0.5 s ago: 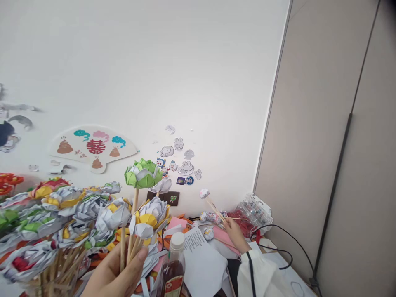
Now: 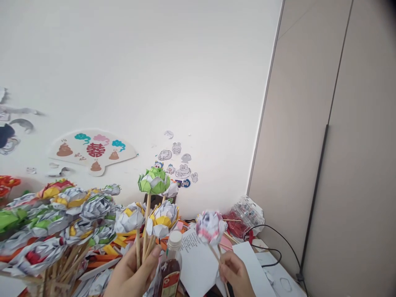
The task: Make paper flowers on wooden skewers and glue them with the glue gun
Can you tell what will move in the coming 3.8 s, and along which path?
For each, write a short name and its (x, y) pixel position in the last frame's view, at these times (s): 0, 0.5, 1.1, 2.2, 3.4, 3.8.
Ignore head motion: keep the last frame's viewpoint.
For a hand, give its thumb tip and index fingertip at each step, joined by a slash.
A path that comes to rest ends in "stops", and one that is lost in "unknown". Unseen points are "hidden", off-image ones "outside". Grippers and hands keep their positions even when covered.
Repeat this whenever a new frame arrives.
bunch of green, yellow and white paper flowers on skewers: (150, 214) (149, 215) (168, 224) (151, 214) (179, 233) (189, 221)
pink and white paper flower: (210, 227) (163, 291) (209, 269) (215, 192) outside (180, 279)
wooden skewer: (223, 266) (202, 285) hidden (229, 214) outside outside
left hand: (166, 243)/(159, 248) (161, 247)/(158, 254) (175, 263)/(173, 277) (163, 247)/(163, 268) (198, 276)/(197, 273) (201, 289)/(200, 271)
right hand: (221, 263)/(220, 273) (217, 281)/(215, 282) (207, 291)/outside (233, 221)/(232, 223) outside/(175, 286) (197, 292)/(193, 276)

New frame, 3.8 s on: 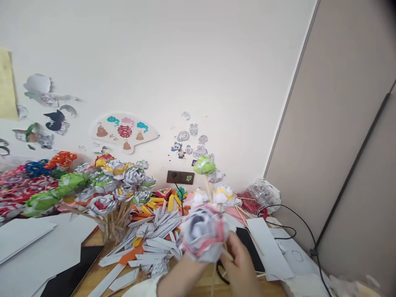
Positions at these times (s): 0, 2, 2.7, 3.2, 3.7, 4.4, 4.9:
bunch of green, yellow and white paper flowers on skewers: (209, 191) (226, 210) stops
pink and white paper flower: (203, 233) (161, 211) (213, 210) (213, 214) (214, 215) (215, 218) (219, 215)
wooden skewer: (213, 279) (164, 246) (194, 230) (191, 234) (191, 238) (191, 244) (192, 243)
left hand: (221, 241)/(220, 229) (169, 249)/(169, 266) (180, 241)/(188, 241) (174, 246)/(184, 246) unknown
right hand: (217, 244)/(213, 233) (185, 247)/(182, 228) (210, 210)/(210, 201) (213, 207)/(209, 203) (215, 206)/(210, 205) (217, 209)/(213, 204) (220, 206)/(218, 201)

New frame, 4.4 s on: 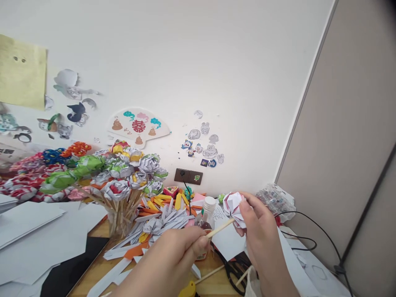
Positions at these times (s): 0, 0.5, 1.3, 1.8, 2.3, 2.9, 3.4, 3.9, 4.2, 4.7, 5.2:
pink and white paper flower: (235, 209) (239, 206) (242, 207) (246, 207) (267, 201) (208, 224) (213, 244) (205, 236) (208, 222) (181, 270) outside
wooden skewer: (209, 235) (210, 234) (209, 233) (210, 238) (200, 222) (179, 216) (206, 224) (356, 234) (269, 226) hidden hidden
left hand: (204, 238)/(205, 257) (194, 246)/(199, 262) (198, 236)/(199, 248) (201, 250)/(202, 263) (195, 234)/(187, 252) (209, 237)/(195, 220) (211, 260)/(217, 217) (201, 254)/(203, 236) (211, 235)/(206, 201) unknown
right hand: (238, 199)/(231, 196) (241, 196)/(235, 194) (247, 195)/(236, 200) (251, 195)/(240, 198) (281, 191)/(260, 199) (198, 260)/(211, 200) (238, 260)/(220, 216) (381, 222)/(364, 222) (245, 196)/(244, 196) (194, 260)/(192, 264) (191, 279)/(187, 284)

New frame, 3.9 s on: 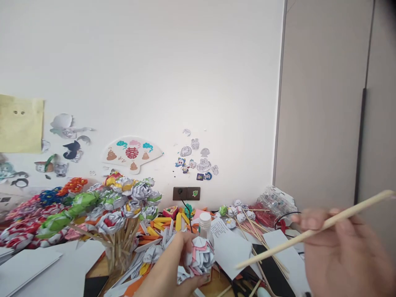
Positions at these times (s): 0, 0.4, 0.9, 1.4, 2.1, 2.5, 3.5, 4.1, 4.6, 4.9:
pink and white paper flower: (198, 257) (195, 242) outside outside outside outside outside outside outside outside
wooden skewer: (316, 230) (265, 234) hidden hidden hidden hidden hidden hidden hidden hidden
left hand: (196, 276)/(195, 257) (196, 254)/(194, 220) unknown
right hand: (330, 217)/(321, 219) (239, 206)/(239, 206) (190, 284)/(190, 289) outside outside outside outside outside/(188, 296) outside/(183, 296) outside

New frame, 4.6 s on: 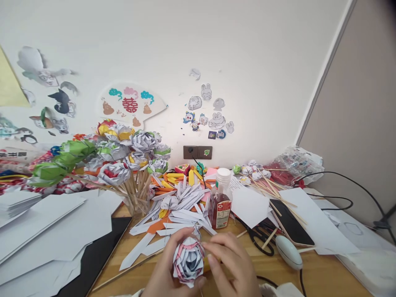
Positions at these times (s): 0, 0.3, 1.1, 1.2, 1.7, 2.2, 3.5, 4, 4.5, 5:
pink and white paper flower: (189, 261) (198, 267) (196, 269) (197, 270) (196, 273) (196, 275) (194, 278) (194, 278) (195, 271) (195, 272)
left hand: (201, 277)/(192, 236) (201, 281)/(203, 250) (188, 283)/(201, 249) (188, 283)/(202, 250) (189, 286)/(203, 253) (188, 289)/(203, 253) outside/(201, 259) outside/(199, 257) (189, 288)/(201, 249) (190, 288)/(201, 250)
right hand: (214, 253)/(203, 245) (210, 252)/(204, 254) (210, 250)/(205, 255) (211, 251)/(204, 254) (208, 257)/(207, 252) (212, 257)/(204, 255) (211, 258)/(210, 265) (209, 256)/(206, 259) (210, 251)/(208, 257) (211, 257)/(204, 255)

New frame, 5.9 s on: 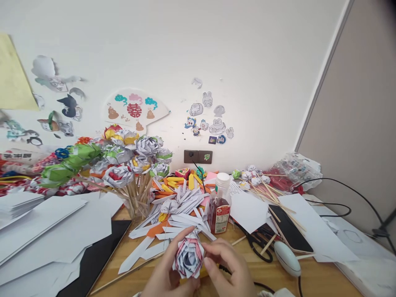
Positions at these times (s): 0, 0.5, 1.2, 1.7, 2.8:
pink and white paper flower: (189, 256) (195, 276) stops
left hand: (200, 272)/(192, 231) (191, 284)/(205, 252) (184, 290)/(204, 253) stops
right hand: (207, 259)/(200, 251) (204, 260)/(204, 261) (211, 258)/(205, 262) (210, 258)/(205, 258) (211, 258)/(205, 257)

